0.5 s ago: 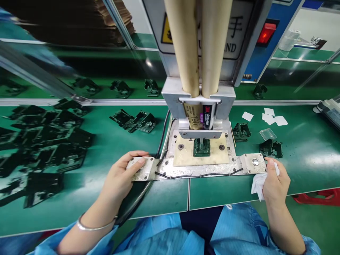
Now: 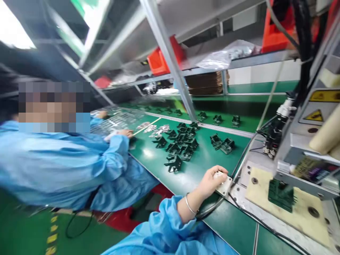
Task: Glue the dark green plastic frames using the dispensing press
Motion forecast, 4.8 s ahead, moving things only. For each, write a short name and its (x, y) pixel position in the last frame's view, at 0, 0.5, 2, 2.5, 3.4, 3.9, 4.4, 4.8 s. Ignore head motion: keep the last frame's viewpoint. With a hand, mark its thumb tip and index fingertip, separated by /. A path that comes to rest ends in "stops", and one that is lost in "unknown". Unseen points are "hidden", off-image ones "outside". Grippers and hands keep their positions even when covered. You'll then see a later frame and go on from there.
white wiping cloth: hidden hidden outside outside outside (317, 227) (315, 224) outside
dark green plastic frame: (281, 194) (281, 194) (281, 194) (281, 194) (281, 194) (281, 194) (280, 187) outside
dark green plastic frame: (227, 146) (227, 146) (230, 148) (231, 154) (231, 154) (224, 146) (256, 199) (261, 195)
left hand: (228, 176)/(225, 174) (227, 174)/(224, 171) (227, 155)/(231, 140) (236, 160)/(227, 152) (235, 162)/(226, 147) (229, 152)/(218, 139) (266, 204)/(258, 189) (271, 198)/(262, 183)

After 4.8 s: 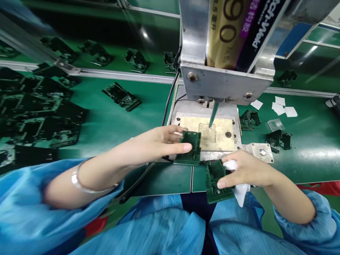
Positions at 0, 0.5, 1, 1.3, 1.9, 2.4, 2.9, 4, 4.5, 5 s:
white wiping cloth: (239, 186) (267, 178) (279, 186) (272, 182) (270, 185) (261, 198) (214, 204) hidden (266, 160) (268, 159)
dark green plastic frame: (219, 181) (244, 173) (255, 173) (249, 170) (246, 174) (209, 203) (204, 216) (251, 72) (251, 72) hidden
dark green plastic frame: (188, 147) (207, 135) (207, 129) stops
left hand: (195, 147)/(191, 134) (210, 145)/(205, 125) (214, 139)/(201, 128) (205, 143)/(195, 117) (163, 176)/(154, 152) (205, 205)/(220, 178) (207, 211)/(216, 208) unknown
right hand: (216, 189)/(235, 176) (244, 188)/(249, 170) (254, 186)/(261, 169) (249, 181)/(261, 165) (245, 186)/(257, 163) (263, 193)/(249, 163) (211, 194)/(211, 213) unknown

